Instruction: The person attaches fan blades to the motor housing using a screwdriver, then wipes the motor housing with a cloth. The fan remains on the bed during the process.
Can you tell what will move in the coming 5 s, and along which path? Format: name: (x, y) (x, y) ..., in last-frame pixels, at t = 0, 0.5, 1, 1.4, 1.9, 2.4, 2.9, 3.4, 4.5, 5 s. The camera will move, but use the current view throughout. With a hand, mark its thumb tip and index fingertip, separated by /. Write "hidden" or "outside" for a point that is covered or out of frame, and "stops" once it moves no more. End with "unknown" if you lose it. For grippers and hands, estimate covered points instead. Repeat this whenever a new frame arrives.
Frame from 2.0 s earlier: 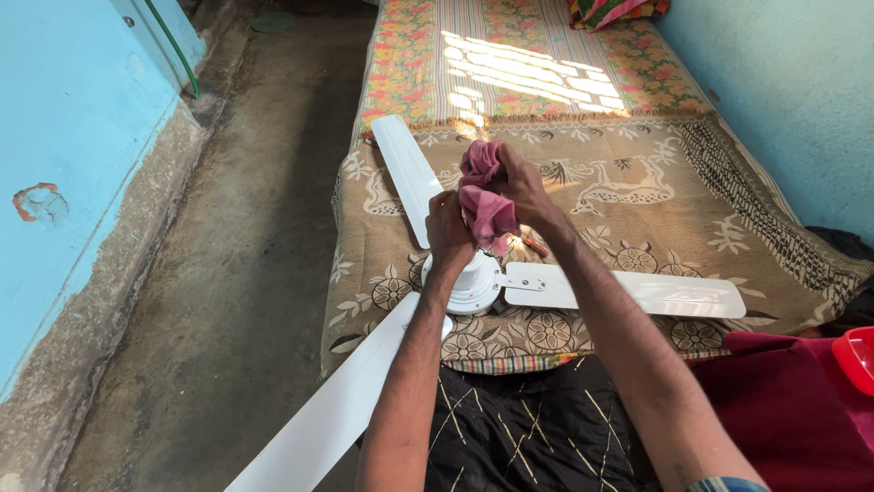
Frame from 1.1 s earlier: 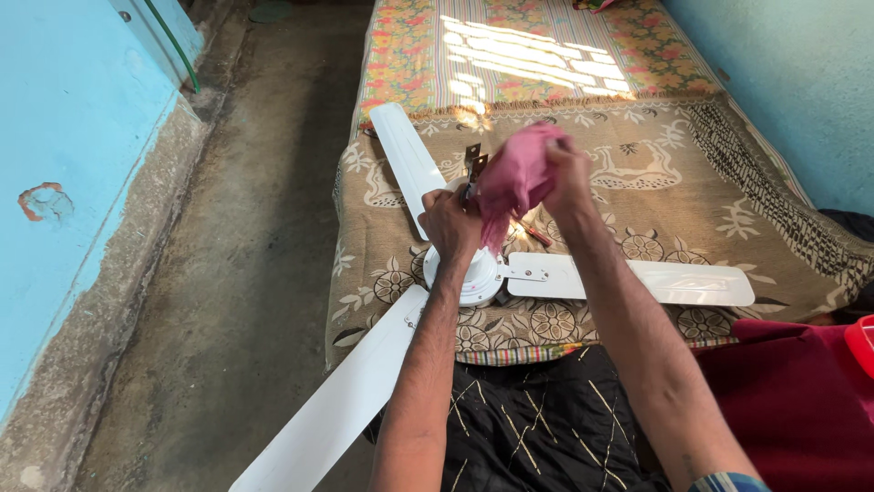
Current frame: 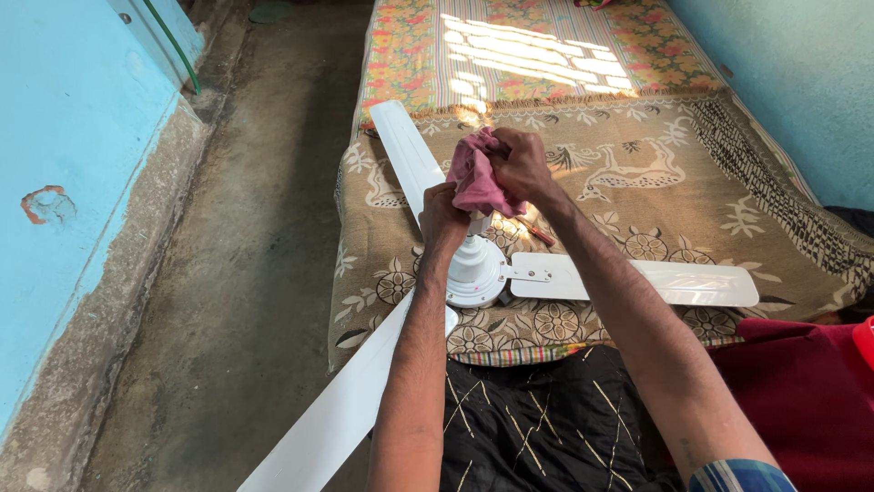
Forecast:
pink cloth: (479, 176) (486, 177) (481, 177) (503, 155) (491, 206) (494, 206) (491, 219) (514, 196) (526, 216) (483, 218)
left hand: (466, 206)/(466, 197) (465, 208)/(465, 201) (480, 208)/(464, 209) (478, 200)/(464, 208) (463, 201)/(457, 197) (471, 202)/(463, 200) (472, 201)/(468, 197) (483, 184)/(453, 157) (471, 165)/(444, 137) (477, 143)/(478, 128)
right hand: (488, 154)/(490, 153) (499, 140)/(499, 143) (486, 153)/(484, 149) (527, 142)/(523, 123) (488, 205)/(484, 196) (490, 215)/(484, 210) (493, 216)/(491, 209) (525, 177)/(531, 186) (540, 205)/(541, 200) (480, 217)/(479, 210)

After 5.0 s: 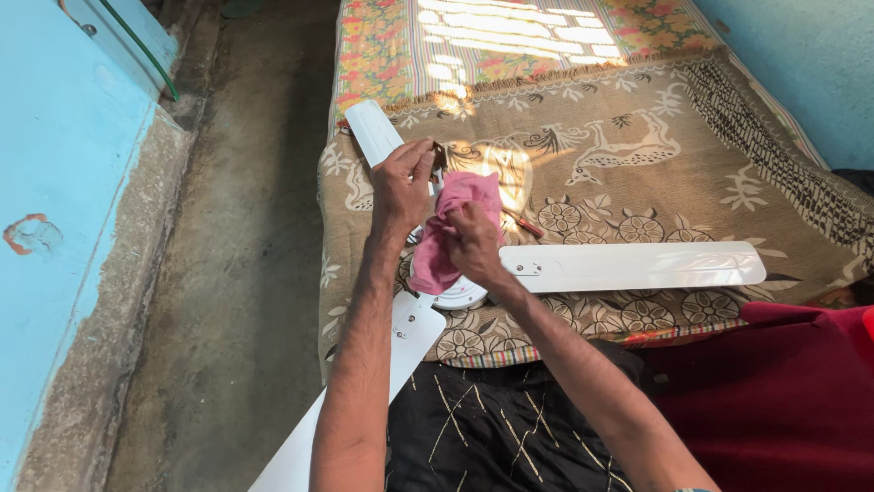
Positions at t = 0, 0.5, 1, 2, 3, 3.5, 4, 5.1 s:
pink cloth: (451, 228) (457, 235) (451, 237) (465, 279) (496, 211) (486, 191) (612, 169) (616, 219)
white three-blade ceiling fan: (452, 277) (453, 279) (451, 281) (442, 292) (450, 283) (453, 280) (452, 277) (450, 247)
left hand: (428, 156)/(428, 140) (425, 162)/(432, 144) (424, 167)/(435, 152) (441, 190)/(450, 170) (437, 183)/(446, 164) (436, 183)/(443, 161) (435, 176)/(439, 157) (444, 179)/(442, 145)
right hand: (448, 228)/(445, 220) (444, 238)/(443, 228) (451, 251)/(456, 243) (465, 266)/(455, 259) (515, 187)/(518, 164) (503, 165)/(488, 158) (645, 152)/(645, 138) (509, 241)/(500, 232)

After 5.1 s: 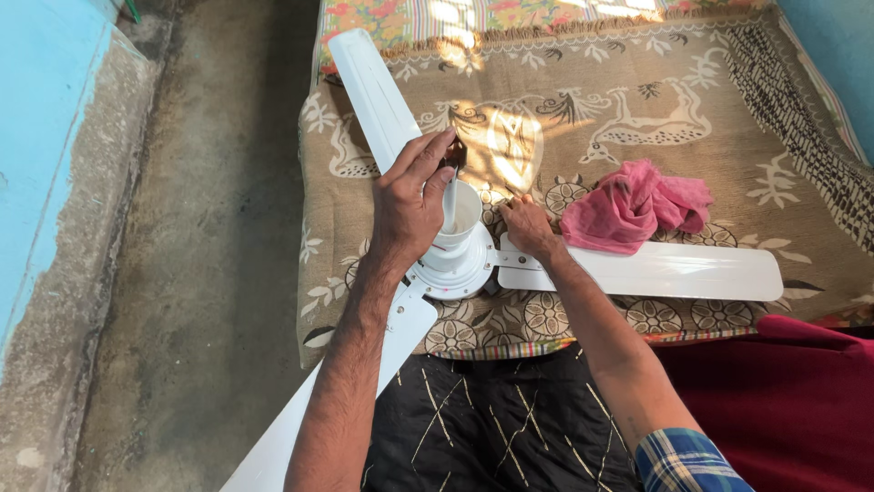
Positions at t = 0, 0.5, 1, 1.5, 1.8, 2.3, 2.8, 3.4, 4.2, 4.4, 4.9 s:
pink cloth: (632, 208) (632, 208) (632, 208) (632, 208) (632, 208) (632, 208) (632, 208) (639, 207) (525, 266) (524, 272) (534, 276)
small black rubber bushing: (492, 286) (492, 286) (490, 292) (515, 226) (516, 222) (525, 237) (522, 271) (494, 276) (504, 280) (503, 283) (513, 286)
white three-blade ceiling fan: (452, 258) (441, 267) (443, 288) (448, 290) (447, 294) (442, 287) stops
left hand: (451, 171)/(452, 129) (441, 162)/(442, 123) (440, 168)/(445, 134) (436, 166)/(425, 121) (434, 167)/(427, 127) (466, 217)/(448, 176) (525, 295)/(531, 262) (501, 293)/(497, 264) (505, 290)/(499, 272) (502, 288)/(496, 272) (517, 297)/(511, 275)
right hand: (516, 223)/(507, 211) (487, 286)/(496, 280) (491, 316)/(489, 302) (530, 228)/(512, 215) (539, 221)/(517, 220) (551, 232)/(535, 233) (540, 255)/(526, 262) (624, 209)/(624, 214) (516, 298)/(518, 297) (517, 309)/(520, 304) (530, 313)/(527, 319)

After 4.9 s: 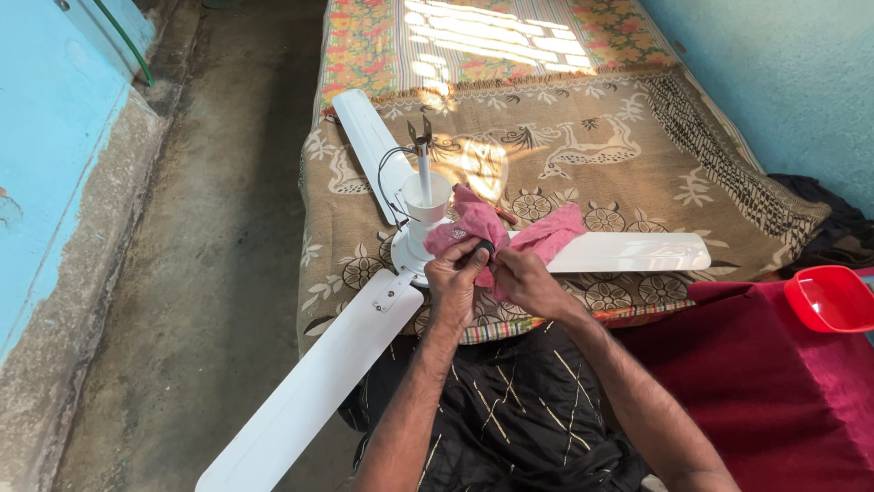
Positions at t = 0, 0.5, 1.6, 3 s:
pink cloth: (498, 236) (501, 238) (519, 255) (521, 269)
right hand: (498, 269)/(495, 274) (495, 279)/(500, 276) (483, 292)/(490, 279) (506, 286)/(505, 279)

